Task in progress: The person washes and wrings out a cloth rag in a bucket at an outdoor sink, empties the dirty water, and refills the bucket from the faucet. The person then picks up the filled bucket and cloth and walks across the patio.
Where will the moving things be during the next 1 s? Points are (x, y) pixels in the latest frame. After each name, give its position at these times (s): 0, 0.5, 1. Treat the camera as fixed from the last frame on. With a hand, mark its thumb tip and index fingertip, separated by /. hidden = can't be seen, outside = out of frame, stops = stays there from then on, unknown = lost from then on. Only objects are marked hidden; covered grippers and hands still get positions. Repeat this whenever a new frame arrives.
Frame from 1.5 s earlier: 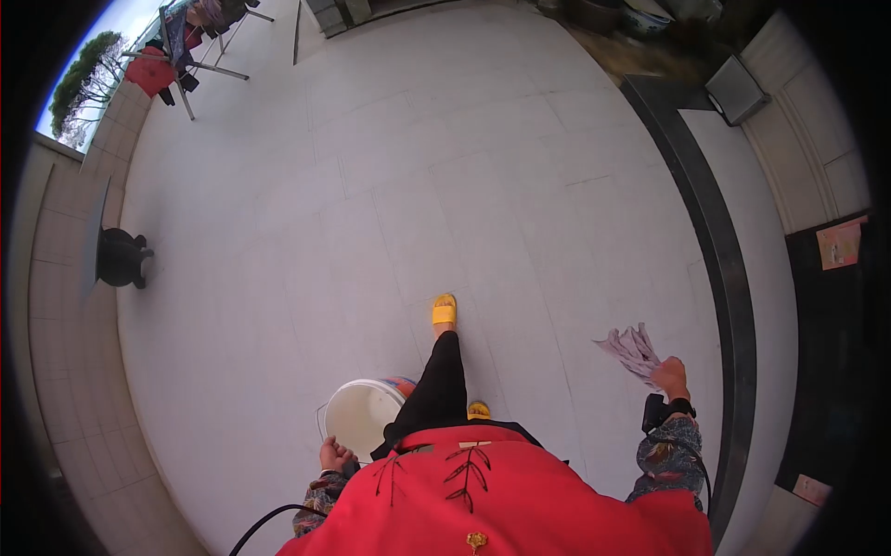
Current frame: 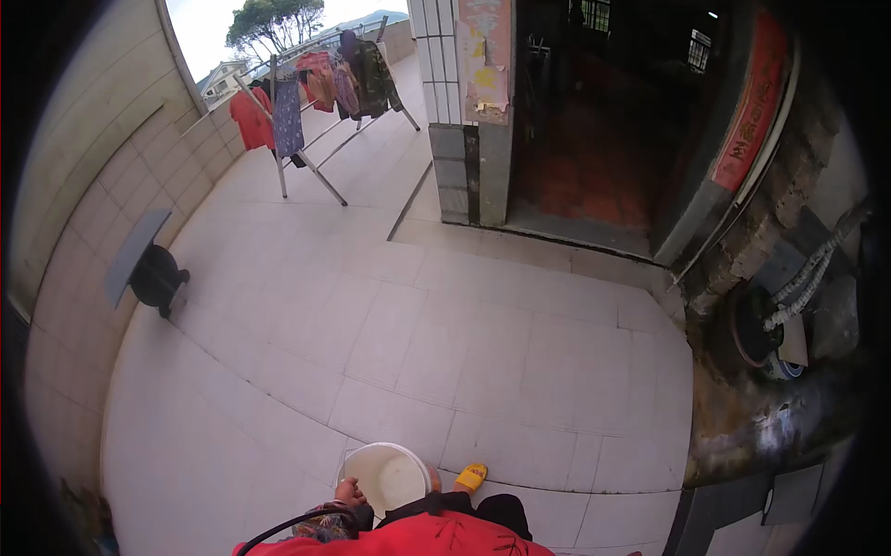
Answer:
white plastic bucket: (388, 480) (449, 364) (494, 261)
gray-purple cloth rag: hidden (634, 465) (660, 296)
left hand: (354, 476)/(349, 483) (424, 362)/(420, 368) (466, 255)/(465, 257)
right hand: (608, 545)/(612, 550) (653, 474)/(658, 471) (684, 307)/(687, 311)

